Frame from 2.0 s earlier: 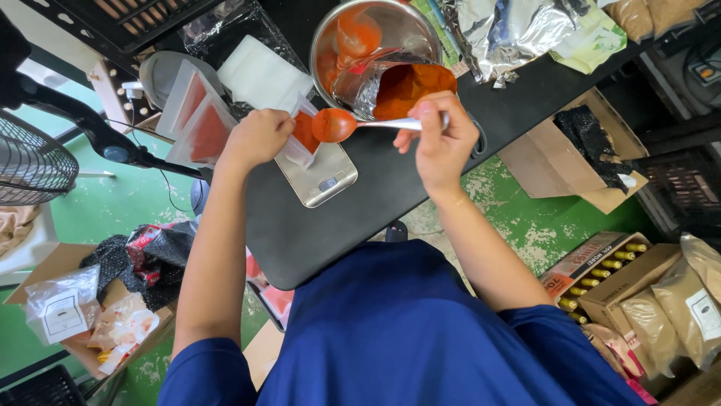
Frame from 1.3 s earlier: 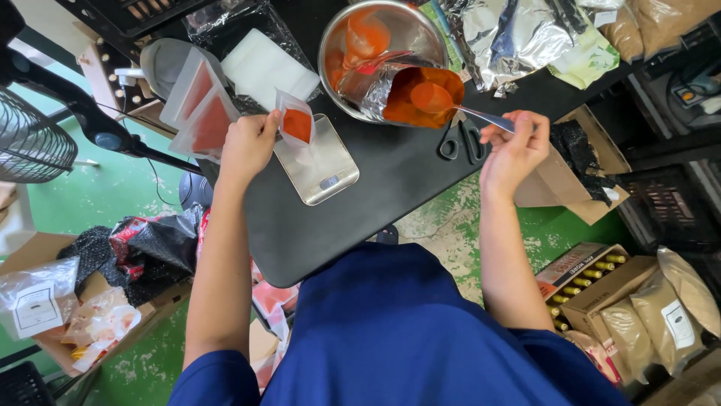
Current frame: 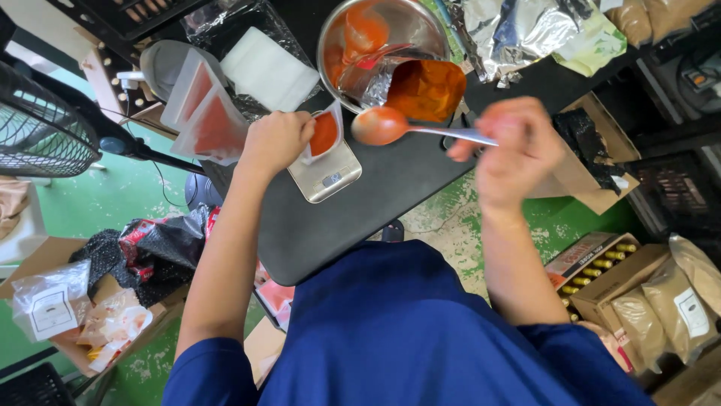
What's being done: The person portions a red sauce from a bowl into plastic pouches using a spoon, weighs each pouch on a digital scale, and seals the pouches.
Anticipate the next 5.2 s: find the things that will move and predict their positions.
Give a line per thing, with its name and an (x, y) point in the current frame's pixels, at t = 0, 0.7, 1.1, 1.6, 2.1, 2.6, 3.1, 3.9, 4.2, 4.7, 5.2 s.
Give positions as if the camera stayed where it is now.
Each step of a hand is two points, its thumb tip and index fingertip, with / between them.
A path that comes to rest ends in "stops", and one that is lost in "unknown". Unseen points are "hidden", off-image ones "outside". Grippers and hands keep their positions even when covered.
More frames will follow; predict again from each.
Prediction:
long metal spoon: (422, 130) (373, 135) (410, 129) (458, 97) (441, 94) hidden hidden hidden hidden hidden hidden
translucent pouch with red filling: (322, 135) (336, 137) (311, 127) (294, 127) (295, 127) (295, 126) (305, 131) (311, 145) (313, 153) (286, 158) (290, 171)
left hand: (311, 124)/(304, 137) (330, 129)/(320, 145) (295, 118)/(294, 130) (266, 101)/(263, 138) (265, 101)/(262, 142) (250, 90)/(266, 85) (275, 121)/(278, 115) (304, 128)/(306, 129) (299, 123)/(304, 117) (253, 130)/(257, 124) (267, 145)/(270, 140)
right hand: (514, 111)/(484, 134) (388, 112)/(386, 139) (492, 114)/(470, 132) (515, 110)/(495, 112) (472, 111)/(455, 106) (433, 118)/(441, 92) (329, 137)/(333, 141) (294, 121)/(305, 128) (298, 117)/(304, 119) (335, 137)/(347, 141) (316, 154)/(328, 156)

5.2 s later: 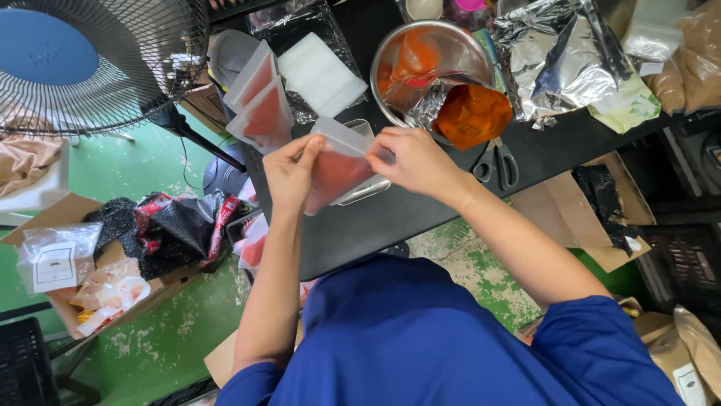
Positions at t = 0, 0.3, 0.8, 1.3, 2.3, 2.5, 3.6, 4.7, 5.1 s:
translucent pouch with red filling: (337, 167) (328, 164) (321, 139) (312, 187) outside hidden hidden hidden hidden
pair of filled translucent pouches: (260, 100) (260, 100) (258, 88) (275, 148) outside hidden hidden hidden hidden
frosted plastic zip pouch: hidden hidden hidden hidden hidden hidden hidden (292, 79) (282, 103)
left hand: (320, 139)/(324, 134) (307, 135)/(310, 130) (276, 101)/(234, 72) (259, 144)/(256, 150) outside outside/(271, 400) (338, 96)/(336, 99) (284, 97)/(281, 93) (270, 127)/(261, 129)
right hand: (366, 155)/(376, 159) (353, 146)/(357, 152) (348, 138)/(357, 142) (331, 174)/(343, 176) outside outside/(277, 405) (356, 157)/(350, 137) (335, 161)/(337, 142) (313, 117)/(336, 111)

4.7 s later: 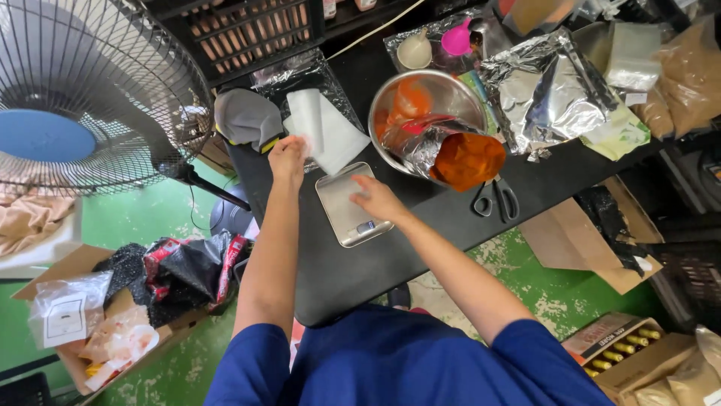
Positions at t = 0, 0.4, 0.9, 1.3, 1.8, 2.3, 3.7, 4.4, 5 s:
frosted plastic zip pouch: (306, 122) (299, 145) (291, 141) (322, 204) (313, 251) (350, 245) (483, 199) (486, 200) (436, 214)
left hand: (299, 139)/(296, 135) (289, 168)/(281, 170) (318, 162)/(307, 161) (339, 226)/(334, 215) (339, 273)/(340, 268) (338, 243)/(333, 245) (419, 187)/(428, 185) (428, 180)/(424, 177) (376, 186)/(382, 196)
right hand: (351, 196)/(351, 178) (328, 156)/(347, 148) (313, 152)/(308, 155) (342, 210)/(340, 218) (332, 253)/(330, 263) (355, 255)/(355, 255) (512, 224)/(516, 184) (516, 232)/(521, 194) (469, 234)/(465, 204)

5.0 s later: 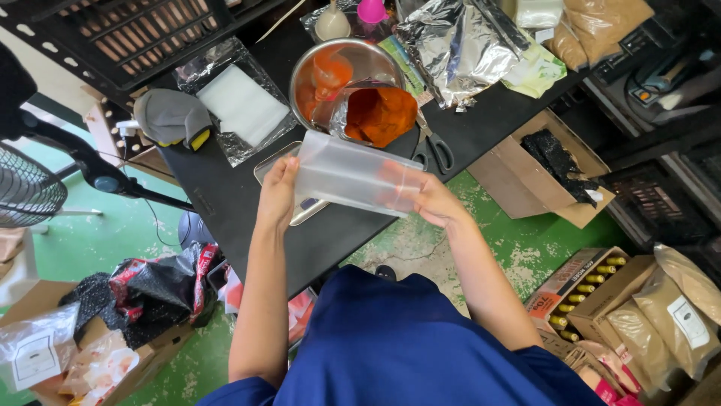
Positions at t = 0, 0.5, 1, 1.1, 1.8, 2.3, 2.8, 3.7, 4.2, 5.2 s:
long metal spoon: hidden hidden hidden hidden hidden hidden hidden hidden (383, 123) (415, 139)
frosted plastic zip pouch: (357, 175) (272, 207) (284, 194) (286, 188) (319, 174) (317, 190) (307, 193) (301, 192) (302, 190) (353, 188)
red-stained plastic funnel: (331, 71) (331, 71) (336, 73) (337, 73) (316, 112) (302, 145) (286, 149) (284, 161) (290, 155) (365, 146)
left hand: (295, 159)/(303, 168) (311, 208)/(290, 162) (306, 191)/(275, 157) (307, 186)/(273, 151) (343, 162)/(290, 123) (337, 179)/(292, 149) (323, 181)/(278, 155) (318, 189)/(266, 167) (321, 186)/(271, 159) (375, 197)/(330, 158)
right hand: (390, 188)/(384, 161) (300, 178)/(302, 176) (308, 110)/(319, 106) (307, 107)/(316, 104) (334, 167)/(330, 142) (370, 131)/(380, 133) (379, 129)/(379, 133) (384, 119)/(387, 125) (399, 121)/(397, 129) (467, 143)/(460, 147)

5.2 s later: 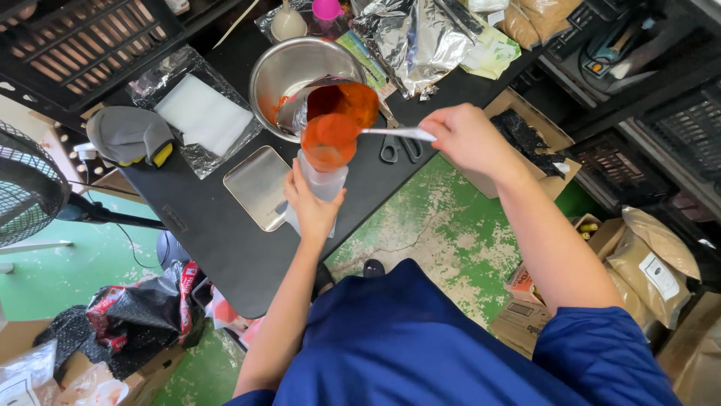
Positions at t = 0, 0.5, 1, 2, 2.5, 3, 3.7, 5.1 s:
long metal spoon: (374, 131) (359, 150) (350, 139) (346, 125) (345, 120) (377, 121) (339, 169) hidden
frosted plastic zip pouch: (322, 187) (319, 193) (303, 189) (265, 195) (279, 197) (307, 197) (310, 205) (257, 221)
red-stained plastic funnel: (329, 143) (319, 155) (297, 151) (247, 158) (266, 156) (306, 156) (305, 166) (243, 184)
left hand: (345, 194)/(295, 159) (341, 191)/(286, 164) (325, 189)/(267, 167) (287, 188)/(224, 173) (301, 193)/(239, 171) (328, 200)/(275, 173) (330, 203)/(272, 181) (279, 214)/(212, 202)
right hand: (424, 130)/(419, 135) (416, 166)/(403, 153) (413, 154)/(412, 151) (347, 110)/(353, 120) (373, 116)/(368, 121) (419, 118)/(413, 124) (393, 168)/(387, 165) (347, 112)/(353, 119)

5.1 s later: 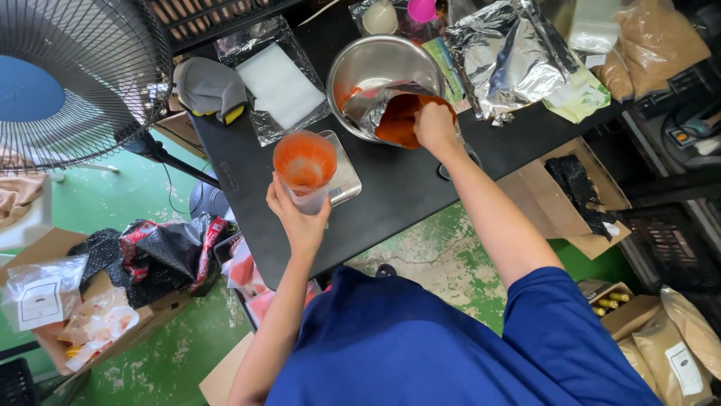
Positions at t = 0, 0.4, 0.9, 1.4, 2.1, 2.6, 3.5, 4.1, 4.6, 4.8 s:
long metal spoon: hidden (404, 126) (434, 134) (421, 166) (413, 174) (417, 151) (420, 128) (465, 132) (444, 153) (431, 179)
frosted plastic zip pouch: (309, 201) (316, 193) (335, 193) (364, 189) (352, 190) (329, 193) (335, 188) (364, 193) (382, 186) (377, 188)
red-stained plastic funnel: (305, 161) (315, 154) (353, 153) (378, 147) (356, 150) (326, 154) (335, 147) (380, 155) (391, 146) (385, 149)
left hand: (330, 199)/(273, 171) (338, 196)/(284, 164) (357, 201)/(316, 163) (384, 199)/(343, 155) (371, 189)/(320, 160) (351, 194)/(295, 165) (354, 191)/(304, 160) (383, 203)/(346, 163) (400, 191)/(357, 148) (397, 189)/(350, 149)
right hand: (417, 117)/(421, 125) (422, 124)/(419, 127) (482, 138)/(474, 141) (472, 179)/(464, 179) (483, 209)/(472, 201) (433, 131)/(432, 123) (450, 132)/(443, 136) (516, 138)/(506, 139) (500, 173)/(498, 171) (492, 203)/(484, 194)

